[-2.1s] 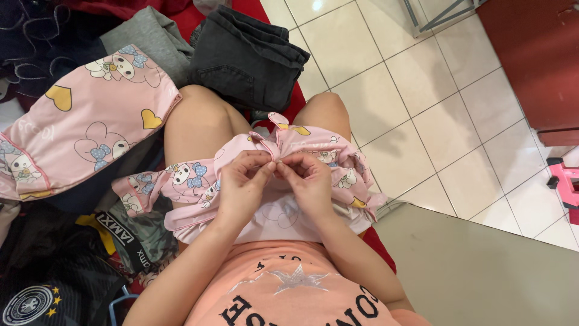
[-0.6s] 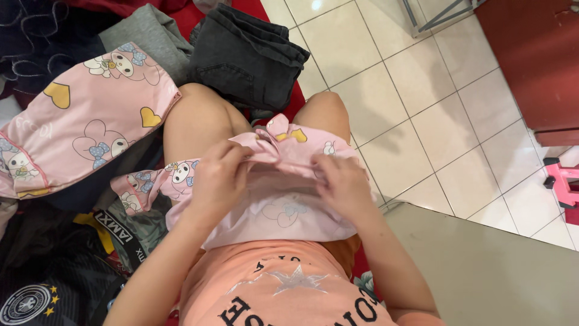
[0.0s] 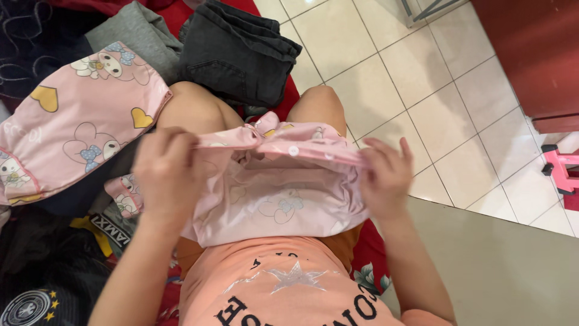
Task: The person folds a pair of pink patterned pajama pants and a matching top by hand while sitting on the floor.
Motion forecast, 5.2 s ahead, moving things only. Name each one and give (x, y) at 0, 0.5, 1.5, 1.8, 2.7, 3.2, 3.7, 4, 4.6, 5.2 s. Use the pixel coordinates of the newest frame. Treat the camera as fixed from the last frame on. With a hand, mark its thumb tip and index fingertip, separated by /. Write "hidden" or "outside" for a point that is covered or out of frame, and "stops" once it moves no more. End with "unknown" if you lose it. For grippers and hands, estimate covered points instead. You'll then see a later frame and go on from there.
pink patterned pajama top: (276, 179) (264, 180) (255, 173) (247, 175) (256, 165) (261, 162) (266, 158) (268, 156) (265, 156) (314, 153)
left hand: (194, 148)/(193, 143) (117, 160)/(110, 152) (201, 218)/(194, 218) (189, 206)/(191, 196) (228, 193)/(233, 177) (244, 186)/(235, 169) (249, 180)/(233, 156) (255, 176)/(246, 179) (263, 181)/(261, 169) (250, 176)/(254, 166)
right hand: (365, 164)/(359, 149) (405, 167)/(396, 151) (315, 202)/(318, 195) (266, 207)/(268, 206) (256, 189)/(254, 186) (258, 183)/(258, 183) (263, 175)/(260, 175) (270, 169)/(265, 169) (273, 179)/(273, 167) (493, 126)/(476, 114)

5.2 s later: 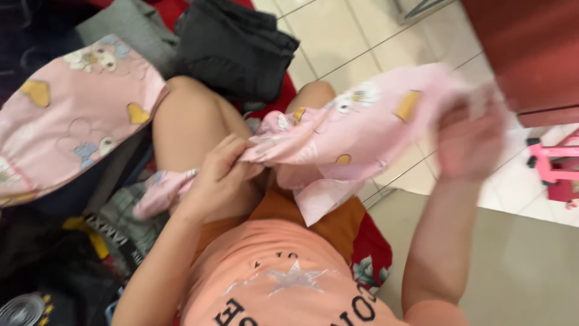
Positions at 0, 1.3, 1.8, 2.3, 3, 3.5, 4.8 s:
pink patterned pajama top: (317, 145) (364, 138) (306, 138) outside (245, 157) (246, 164) (252, 150)
left hand: (253, 167)/(257, 158) (228, 80)/outside outside outside (160, 306)/(179, 295) (159, 128)/(156, 110) (188, 121)/(176, 105)
right hand: (491, 118)/(475, 106) outside outside unknown

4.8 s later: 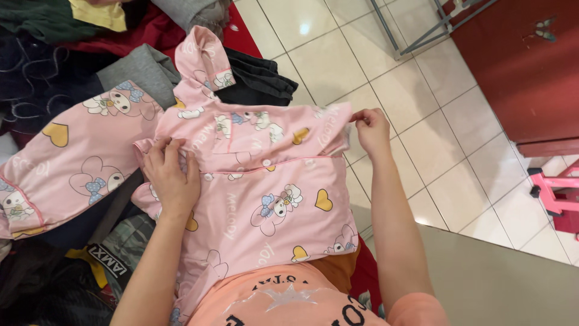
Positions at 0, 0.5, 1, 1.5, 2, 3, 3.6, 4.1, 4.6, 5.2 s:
pink patterned pajama top: (253, 181) (249, 186) (253, 185) (251, 184) (252, 188) (258, 186) (263, 196) (270, 195) (262, 191) (262, 188)
left hand: (192, 156)/(182, 141) (190, 154)/(181, 141) (188, 152)/(174, 139) (157, 158)/(138, 149) (123, 160)/(121, 155) (191, 148)/(156, 130) (176, 186)/(180, 173) (191, 143)/(184, 145) (163, 147)/(163, 144) (172, 130)/(160, 113)
right hand: (356, 120)/(351, 118) (330, 135)/(338, 136) (351, 140)/(352, 146) (345, 147)/(348, 150) (351, 161)/(358, 160) (349, 148)/(355, 152) (367, 159)/(357, 159) (370, 157)/(370, 153) (367, 162)/(362, 150) (368, 163)/(364, 149)

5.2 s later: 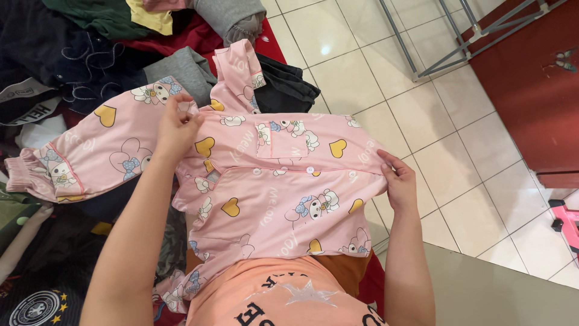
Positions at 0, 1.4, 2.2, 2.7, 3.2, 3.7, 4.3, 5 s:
pink patterned pajama top: (279, 181) hidden (258, 146) (261, 155) (263, 157) (264, 163) (254, 159) (240, 156)
left hand: (202, 119)/(193, 104) (159, 96)/(162, 77) (169, 168)/(179, 170) (170, 186)/(179, 185) (177, 200)/(173, 181) (177, 214)/(192, 191) (229, 194)/(223, 165) (229, 198)/(227, 170)
right hand: (382, 165)/(379, 152) outside (381, 174)/(383, 170) (375, 185)/(371, 180) (373, 195)/(370, 179) (366, 199)/(369, 174) (313, 158)/(321, 132) (240, 20)/outside

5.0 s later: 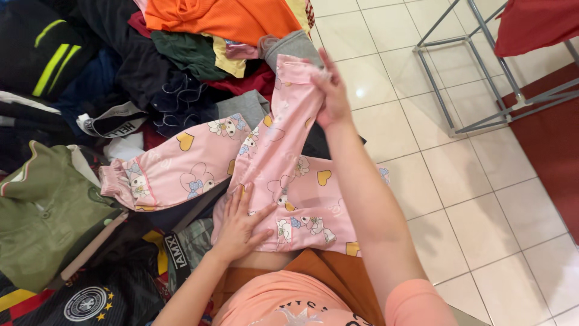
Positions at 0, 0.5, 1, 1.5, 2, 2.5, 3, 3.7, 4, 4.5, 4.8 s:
pink patterned pajama top: (289, 195) (303, 196) (302, 201) (303, 199) (307, 201) (306, 201) (311, 203) (304, 197) (306, 219) (304, 217) (300, 214)
left hand: (272, 232)/(274, 205) (260, 213)/(244, 181) (262, 210)/(257, 192) (255, 211)/(254, 199) (235, 211)/(239, 201) (231, 229)/(235, 226) (285, 217)/(291, 201) (230, 216)/(216, 203) (221, 236)/(219, 221) (259, 170)/(260, 154) (257, 144)/(246, 142)
right hand: (309, 80)/(315, 53) (341, 165)/(340, 144) (371, 215)/(371, 201) (389, 204)/(379, 194) (389, 221)/(388, 202) (387, 240)/(388, 218) (335, 235)/(327, 209) (390, 228)/(404, 207) (406, 255)/(407, 230) (354, 204)/(356, 181) (375, 191)/(364, 175)

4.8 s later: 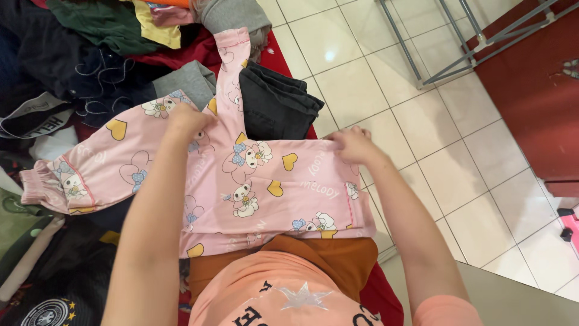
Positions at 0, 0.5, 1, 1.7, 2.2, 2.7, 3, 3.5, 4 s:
pink patterned pajama top: (270, 188) (268, 204) (272, 207) (275, 204) (275, 207) (275, 204) (276, 201) (271, 204) (263, 204)
left hand: (214, 122)/(202, 122) (184, 205)/(182, 199) (198, 240)/(204, 218) (193, 181)/(193, 191) (188, 189)/(176, 189) (188, 196)/(187, 184) (196, 205)/(190, 185) (180, 179)/(179, 177) (240, 233)/(238, 221)
right hand: (342, 155)/(330, 141) (376, 188)/(373, 180) (378, 211)/(372, 202) (370, 183)/(374, 192) (370, 197)/(374, 192) (374, 196)/(368, 170) (375, 197)/(371, 167) (345, 167)/(345, 145) (253, 231)/(225, 177)

